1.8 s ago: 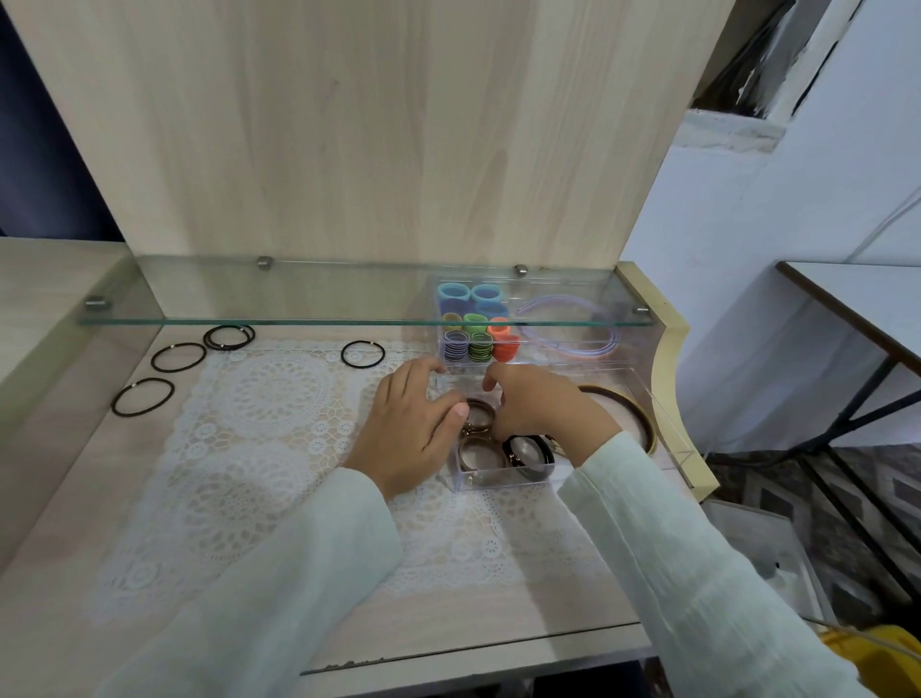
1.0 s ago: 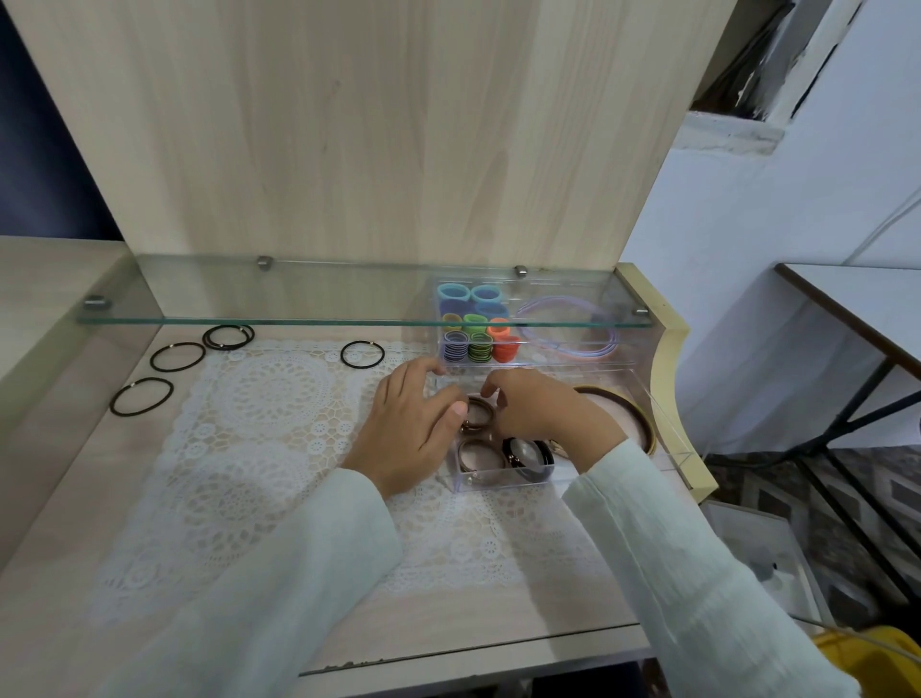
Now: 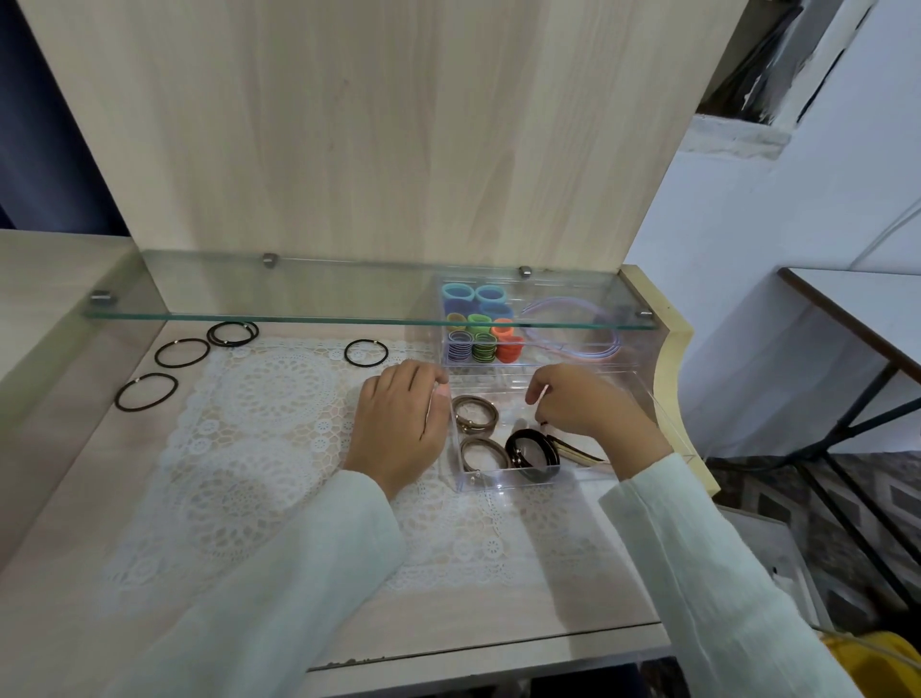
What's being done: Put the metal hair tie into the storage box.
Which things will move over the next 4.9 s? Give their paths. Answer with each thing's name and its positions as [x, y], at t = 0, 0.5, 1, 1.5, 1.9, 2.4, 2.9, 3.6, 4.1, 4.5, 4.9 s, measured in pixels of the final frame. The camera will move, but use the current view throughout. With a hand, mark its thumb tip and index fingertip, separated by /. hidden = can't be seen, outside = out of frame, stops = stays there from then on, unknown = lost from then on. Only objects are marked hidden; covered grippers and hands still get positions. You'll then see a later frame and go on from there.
dark hair tie with metal clasp: [366, 353] [366, 353] [366, 353] [366, 353] [366, 353] [366, 353] [366, 353] [318, 400] [320, 399] [325, 397] [328, 404]
dark hair tie with metal clasp: [147, 391] [147, 391] [147, 391] [147, 391] [147, 391] [147, 391] [147, 391] [163, 386] [174, 386] [175, 382] [203, 375]
left hand: [438, 385]/[443, 384] [438, 387]/[443, 385] [436, 386]/[442, 386] [436, 387]/[442, 388] [452, 392]/[456, 377] [285, 402]/[271, 378] [222, 403]/[182, 379] [194, 402]/[179, 387] [148, 407]/[156, 392] [149, 404]/[152, 374] [171, 369]/[191, 345]
right hand: [543, 406]/[526, 403] [557, 415]/[547, 408] [564, 415]/[554, 413] [568, 414]/[558, 413] [563, 396]/[557, 398] [369, 429]/[373, 391] [336, 387]/[363, 350] [327, 391]/[326, 379] [336, 391]/[338, 376] [339, 390]/[337, 375] [350, 395]/[346, 394]

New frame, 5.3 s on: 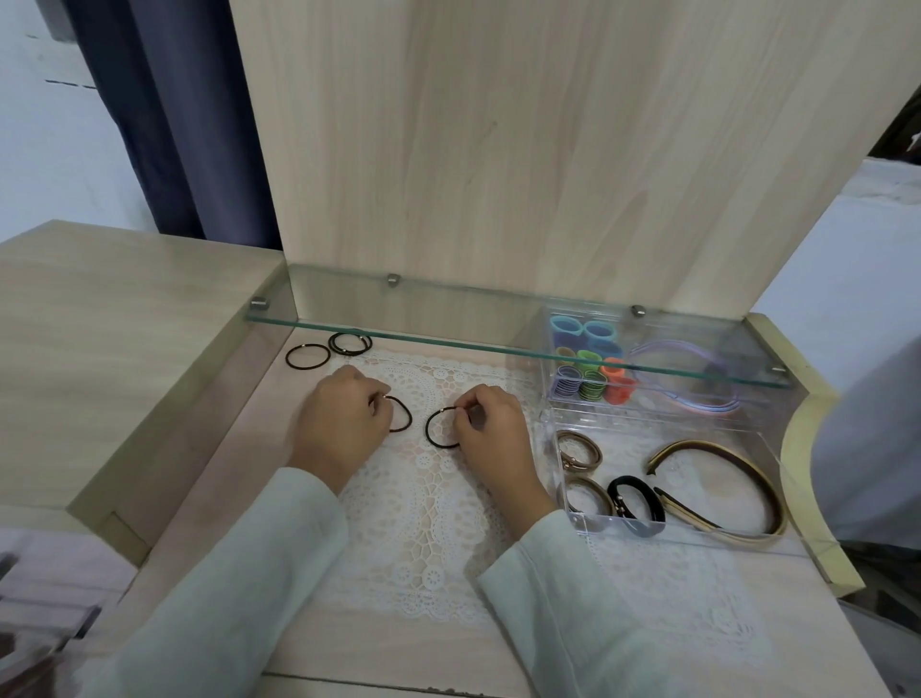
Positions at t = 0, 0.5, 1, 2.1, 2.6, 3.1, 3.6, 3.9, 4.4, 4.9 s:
dark hair tie with metal clasp: [446, 427] [450, 424] [467, 401] [408, 423] stops
dark hair tie with metal clasp: [393, 413] [403, 395] [410, 422] stops
dark hair tie with metal clasp: [307, 355] [307, 355] [307, 355] [307, 355] [307, 355] [315, 350] [333, 358] [340, 363] [417, 423] [416, 425]
left hand: [376, 392]/[386, 384] [382, 388]/[397, 368] [394, 437]/[408, 425] [366, 423]/[371, 415] [365, 411]/[361, 397] [313, 366]/[302, 370] [301, 357]/[315, 349] [320, 358]/[321, 349] [404, 426]/[411, 417] [402, 426]/[417, 405]
right hand: [459, 413]/[456, 413] [465, 410]/[462, 409] [486, 397]/[482, 393] [434, 431]/[426, 429] [445, 422]/[434, 419] [468, 416]/[467, 406] stops

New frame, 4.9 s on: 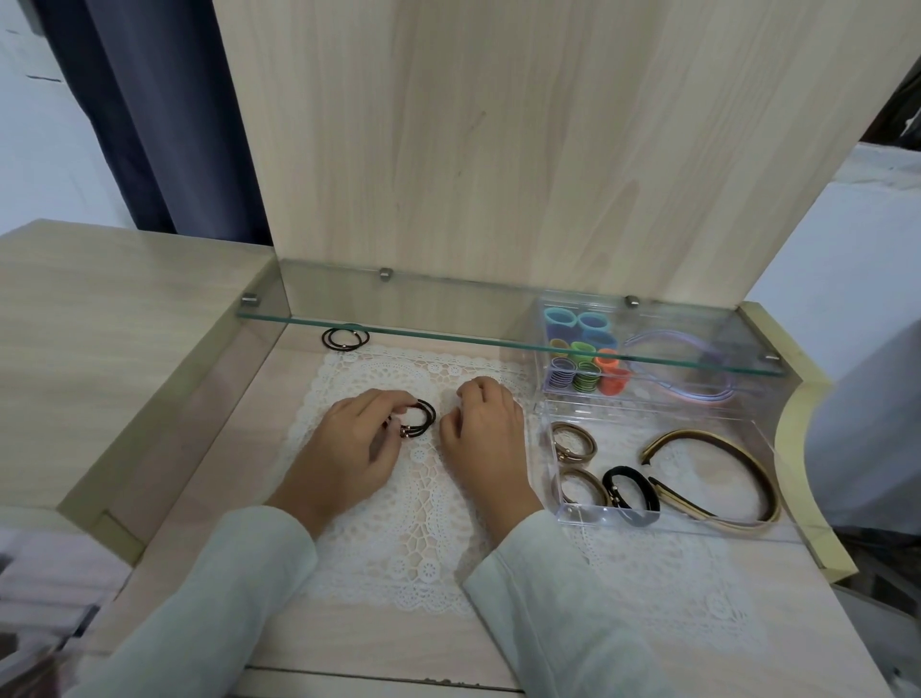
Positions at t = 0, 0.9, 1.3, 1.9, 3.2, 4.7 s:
dark hair tie with metal clasp: [343, 338] [352, 345] [367, 368] [386, 368] [363, 397] [406, 407]
dark hair tie with metal clasp: [350, 337] [356, 344] [373, 367] [399, 375] [445, 385] [414, 414]
left hand: [396, 421]/[411, 399] [343, 354]/[345, 355] [364, 379]/[367, 377] [352, 385]/[369, 372] [350, 388]/[354, 383] [392, 408]/[403, 387]
right hand: [459, 416]/[462, 404] [457, 412]/[463, 403] [458, 412]/[463, 405] [464, 406]/[431, 355] [455, 397]/[454, 395] [456, 396]/[451, 390]

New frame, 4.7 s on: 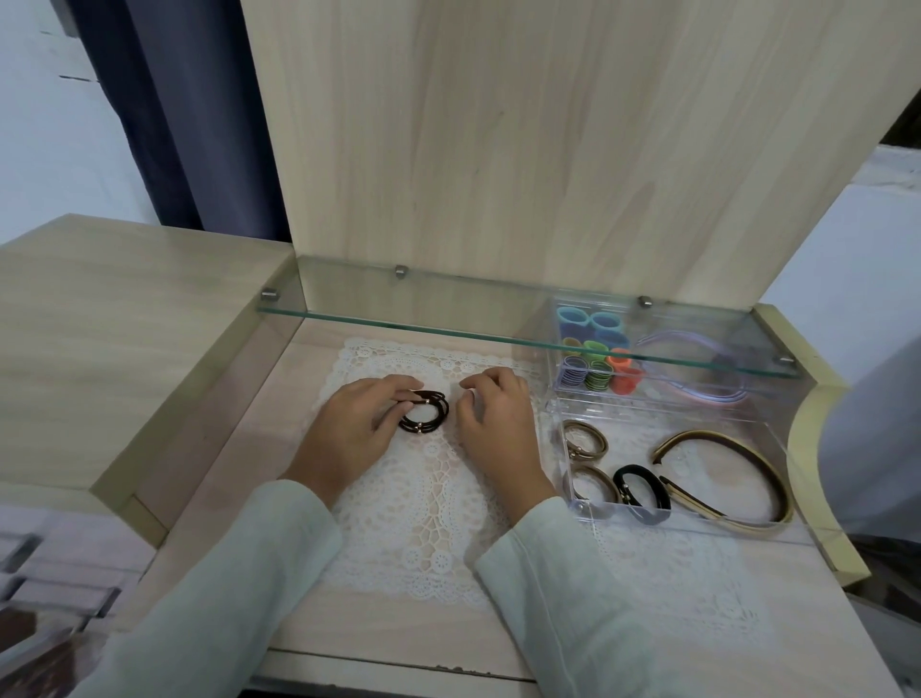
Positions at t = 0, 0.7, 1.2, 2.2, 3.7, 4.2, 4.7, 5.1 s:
dark hair tie with metal clasp: [424, 412] [425, 413] [420, 413] [437, 403] [447, 390] stops
dark hair tie with metal clasp: [424, 414] [425, 415] [420, 416] [435, 404] [445, 393] stops
dark hair tie with metal clasp: [423, 413] [424, 413] [419, 413] [437, 401] [447, 390] stops
dark hair tie with metal clasp: [420, 402] [424, 410] [420, 410] [439, 398] [450, 387] stops
dark hair tie with metal clasp: [427, 409] [427, 412] [422, 411] [439, 400] [449, 388] stops
left hand: [406, 403]/[417, 383] [401, 422]/[422, 416] [389, 416]/[411, 394] [380, 401]/[392, 395] [440, 374]/[457, 373] stops
right hand: [468, 393]/[463, 386] [447, 414]/[431, 397] [441, 429]/[424, 410] [447, 416]/[448, 413] [448, 404]/[451, 396] [448, 402]/[453, 395] [449, 403]/[452, 392] [461, 394]/[458, 390]

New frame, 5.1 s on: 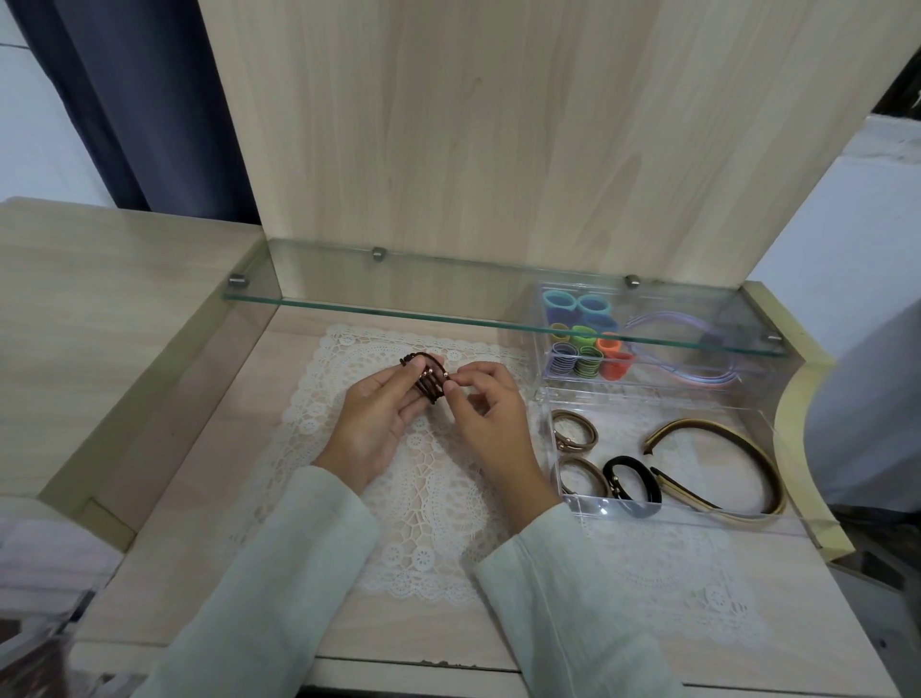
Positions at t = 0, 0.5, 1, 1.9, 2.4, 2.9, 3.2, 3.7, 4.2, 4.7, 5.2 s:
dark hair tie with metal clasp: [426, 376] [433, 381] [432, 381] [415, 376] [410, 383] [420, 404] [441, 408] [573, 411] [623, 420] [619, 427] [622, 434]
dark hair tie with metal clasp: [424, 377] [431, 383] [431, 382] [412, 377] [409, 386] [420, 407] [441, 411] [573, 412] [622, 421] [619, 429] [621, 435]
dark hair tie with metal clasp: [426, 376] [433, 381] [432, 381] [415, 376] [410, 383] [420, 404] [441, 408] [573, 411] [623, 420] [619, 427] [622, 434]
dark hair tie with metal clasp: [429, 373] [434, 379] [434, 378] [418, 374] [412, 381] [421, 402] [443, 406] [573, 407] [623, 418] [619, 426] [622, 431]
dark hair tie with metal clasp: [427, 374] [434, 380] [434, 379] [416, 376] [412, 383] [421, 404] [443, 408] [573, 409] [623, 420] [619, 427] [622, 432]
left hand: [421, 361]/[438, 361] [435, 372]/[451, 368] [434, 372]/[450, 365] [390, 340]/[434, 357] [401, 355]/[415, 377] [416, 396]/[402, 397] [434, 394]/[419, 406] [553, 394]/[554, 390] [611, 410]/[624, 400] [616, 414]/[619, 383] [589, 414]/[605, 416]
right hand: [443, 381]/[440, 377] [455, 386]/[450, 392] [450, 387]/[447, 390] [420, 409]/[415, 391] [429, 409]/[427, 391] [443, 432]/[441, 415] [466, 436]/[461, 425] [605, 435]/[596, 421] [648, 463]/[640, 451] [642, 471]/[634, 460] [636, 441]/[616, 434]

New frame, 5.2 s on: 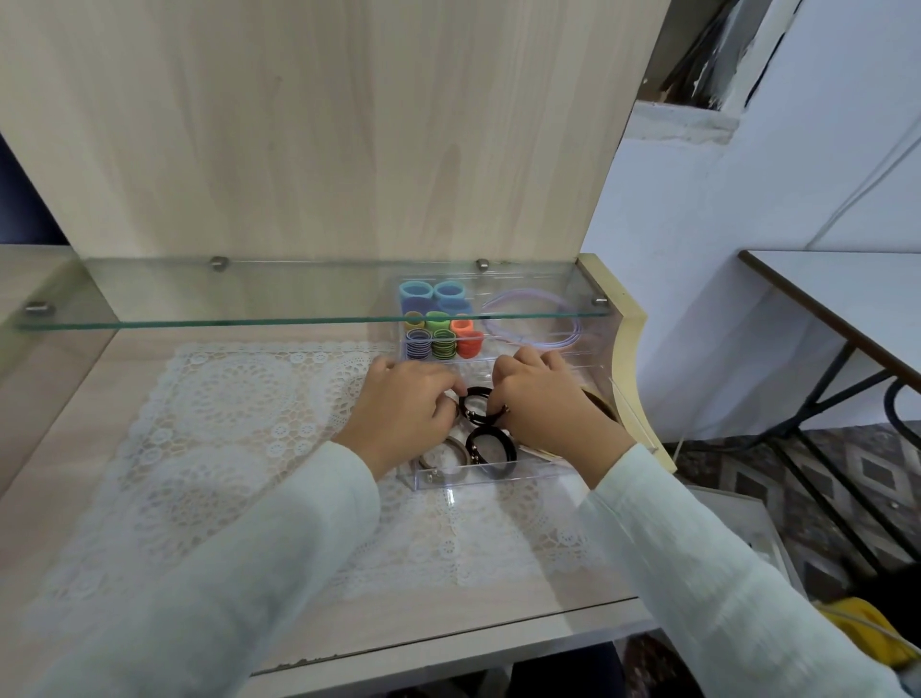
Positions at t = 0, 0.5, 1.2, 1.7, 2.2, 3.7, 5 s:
left hand: [442, 392]/[463, 392] [435, 400]/[456, 410] [457, 430]/[479, 438] [446, 408]/[461, 411] [450, 404]/[462, 414] [453, 415]/[473, 424] [424, 414]/[437, 417]
right hand: [493, 410]/[478, 407] [516, 393]/[492, 385] [493, 418]/[479, 414] [494, 416]/[482, 408] [500, 389]/[497, 379] [501, 391]/[494, 393] [494, 404]/[466, 403]

